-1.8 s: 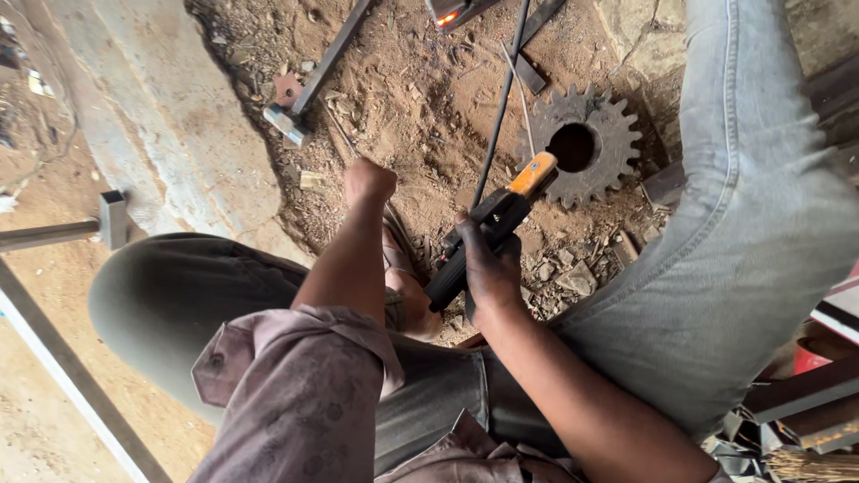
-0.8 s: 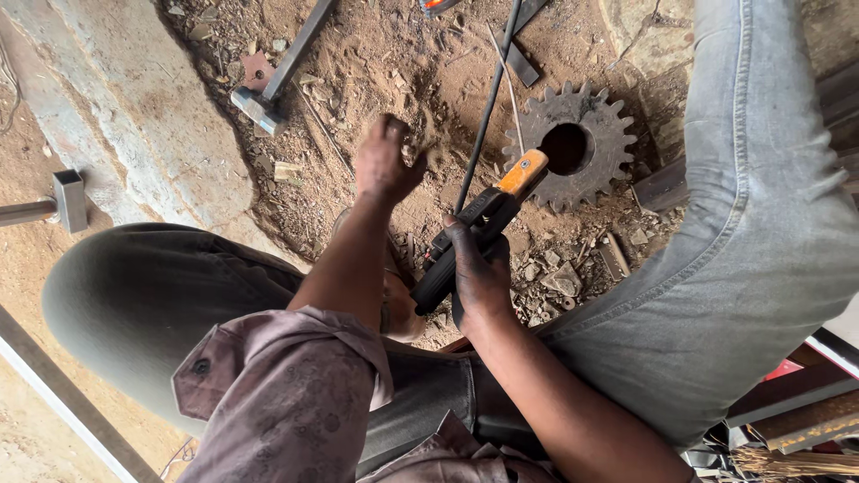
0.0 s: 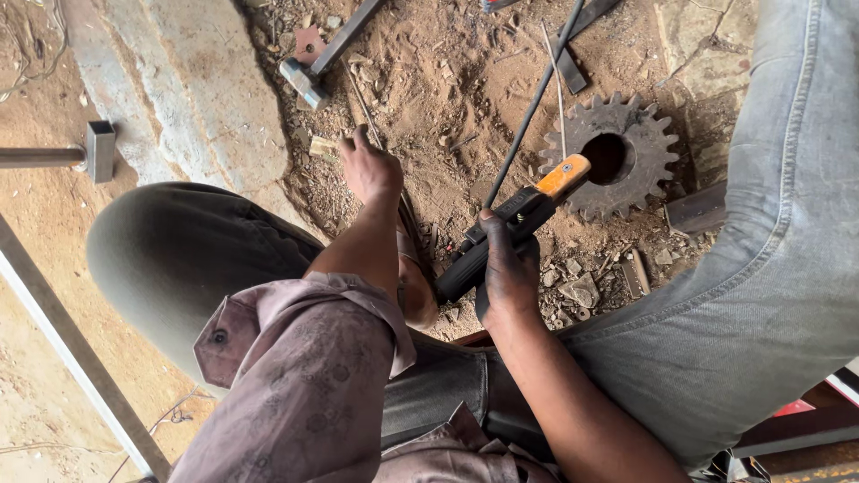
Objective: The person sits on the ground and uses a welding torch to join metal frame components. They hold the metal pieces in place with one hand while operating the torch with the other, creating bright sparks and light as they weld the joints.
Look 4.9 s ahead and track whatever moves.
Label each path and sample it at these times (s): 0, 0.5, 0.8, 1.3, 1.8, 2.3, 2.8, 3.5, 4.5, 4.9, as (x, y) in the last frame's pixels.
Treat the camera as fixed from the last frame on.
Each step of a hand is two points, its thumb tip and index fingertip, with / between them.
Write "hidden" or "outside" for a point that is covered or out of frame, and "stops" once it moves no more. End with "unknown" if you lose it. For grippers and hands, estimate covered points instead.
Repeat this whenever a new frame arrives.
black and orange electrode holder with electrode: (514, 221) (514, 222) (512, 222) (519, 225) (523, 230) (524, 227) (522, 242) (518, 240) (500, 228) (499, 228)
thin loose welding rod: (365, 110) (365, 110) (365, 110) (359, 114) hidden hidden hidden (411, 41) (421, 41) (423, 38)
left hand: (378, 160)/(367, 131) (441, 173)/(464, 171) (441, 177)/(449, 167) (387, 152)/(383, 148) (387, 179)/(377, 183) (397, 137)/(387, 126) (400, 96)/(392, 81) (395, 55)/(391, 57) stops
right hand: (488, 214)/(485, 220) (488, 210)/(486, 216) (486, 214)/(486, 220) (487, 218)/(485, 222) (489, 225)/(494, 233) (483, 226)/(486, 233) (484, 240)/(483, 246) (475, 239)/(501, 244) (461, 232)/(485, 236) (461, 232)/(483, 233)

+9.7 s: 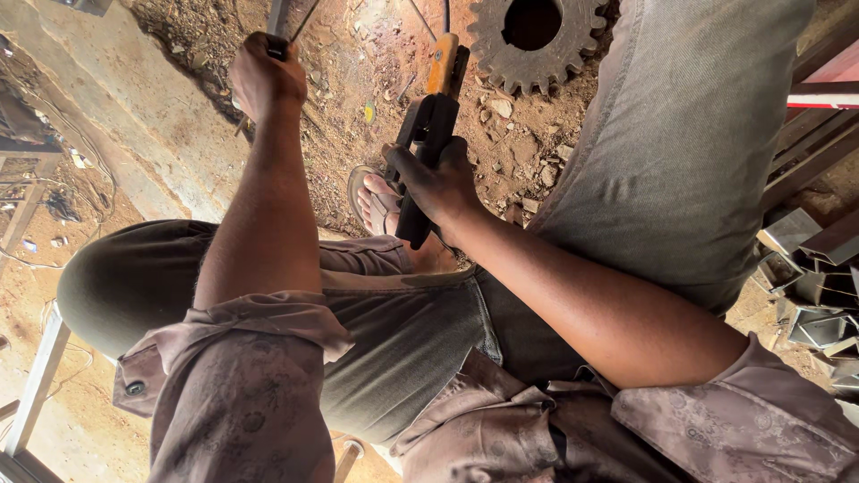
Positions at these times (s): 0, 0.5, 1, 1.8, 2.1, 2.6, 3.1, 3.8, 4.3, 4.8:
black and orange electrode holder with electrode: (431, 131) (434, 135) (434, 135) (427, 134) (436, 129) (443, 110) (443, 109) (449, 97) (477, 98) (486, 91)
thin loose welding rod: (303, 23) (234, 21) (162, 18) (151, 6) outside (165, 4) outside outside outside outside
left hand: (288, 49)/(285, 55) (209, 32)/(195, 35) (121, 58)/(104, 59) (118, 46)/(99, 46) (115, 44)/(95, 41) (118, 54)/(103, 51) (122, 53)/(106, 50) (108, 51)/(95, 47) (113, 18)/(98, 18) (147, 16)/(127, 43)
right hand: (391, 150)/(421, 151) (392, 153)/(420, 154) (391, 154)/(411, 161) (388, 152)/(404, 159) (397, 147)/(423, 148) (396, 130)/(412, 137) (395, 133)/(405, 138) (407, 121)/(425, 122) (434, 113)/(468, 120) (441, 114)/(480, 105)

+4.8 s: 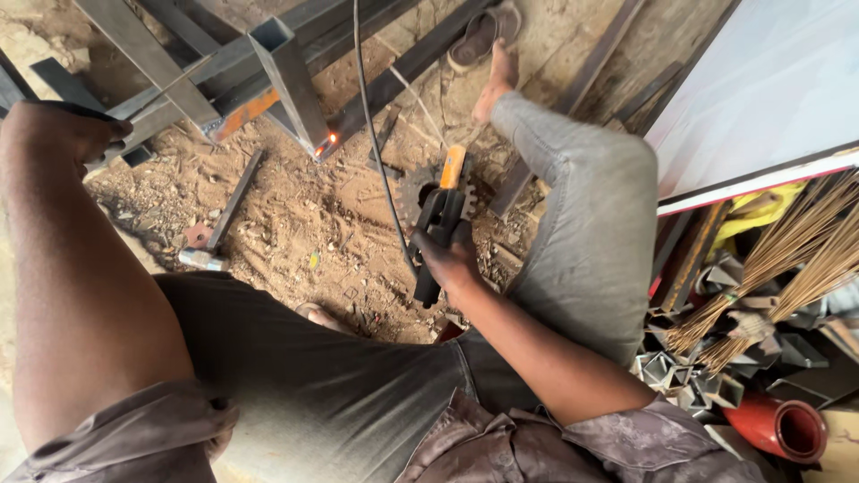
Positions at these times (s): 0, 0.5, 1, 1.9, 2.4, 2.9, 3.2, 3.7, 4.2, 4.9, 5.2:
black and orange electrode holder with electrode: (440, 219) (442, 217) (443, 215) outside outside outside outside outside (329, 21) (330, 31) (316, 14)
thin loose welding rod: (164, 91) (183, 97) (174, 105) (178, 1) outside outside (276, 4) (285, 36) (150, 102) (162, 97) (180, 90)
left hand: (128, 133)/(92, 151) (142, 140)/(115, 153) (142, 145)/(119, 158) unknown
right hand: (411, 231)/(434, 228) (411, 236)/(434, 230) (410, 238)/(430, 229) outside unknown

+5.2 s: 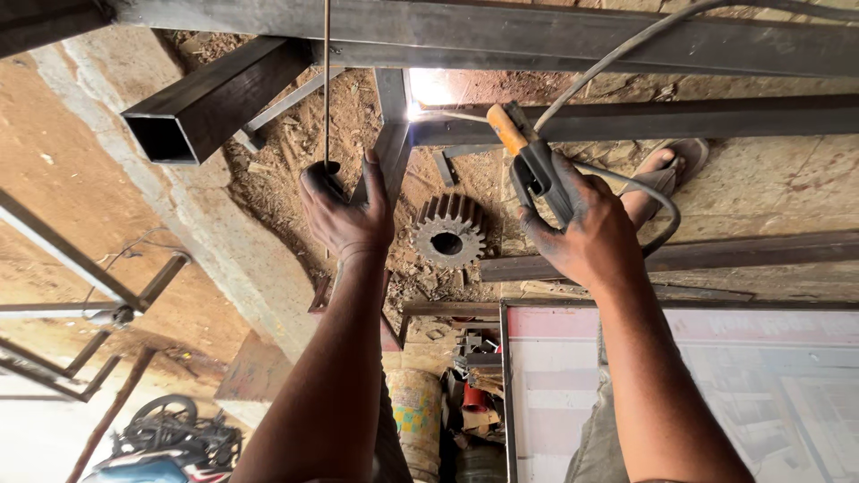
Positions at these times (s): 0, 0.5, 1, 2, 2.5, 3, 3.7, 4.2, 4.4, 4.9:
thin loose welding rod: (327, 83) (342, 84) (339, 88) (348, 86) (351, 90) (355, 88) (362, 88) (359, 91) stops
left hand: (365, 154)/(334, 170) (380, 150)/(321, 158) (377, 148)/(345, 165) (381, 145)/(348, 158) (384, 147)/(352, 159) (385, 146)/(352, 160) (390, 145)/(350, 153) (389, 149)/(357, 162) stops
right hand: (516, 212)/(552, 144) (523, 218)/(562, 150) (529, 216)/(577, 145) (528, 226)/(574, 154) (524, 231)/(565, 156) (526, 227)/(563, 157) (526, 226)/(567, 160) (530, 228)/(581, 158) (529, 230)/(572, 161) (532, 236)/(572, 158)

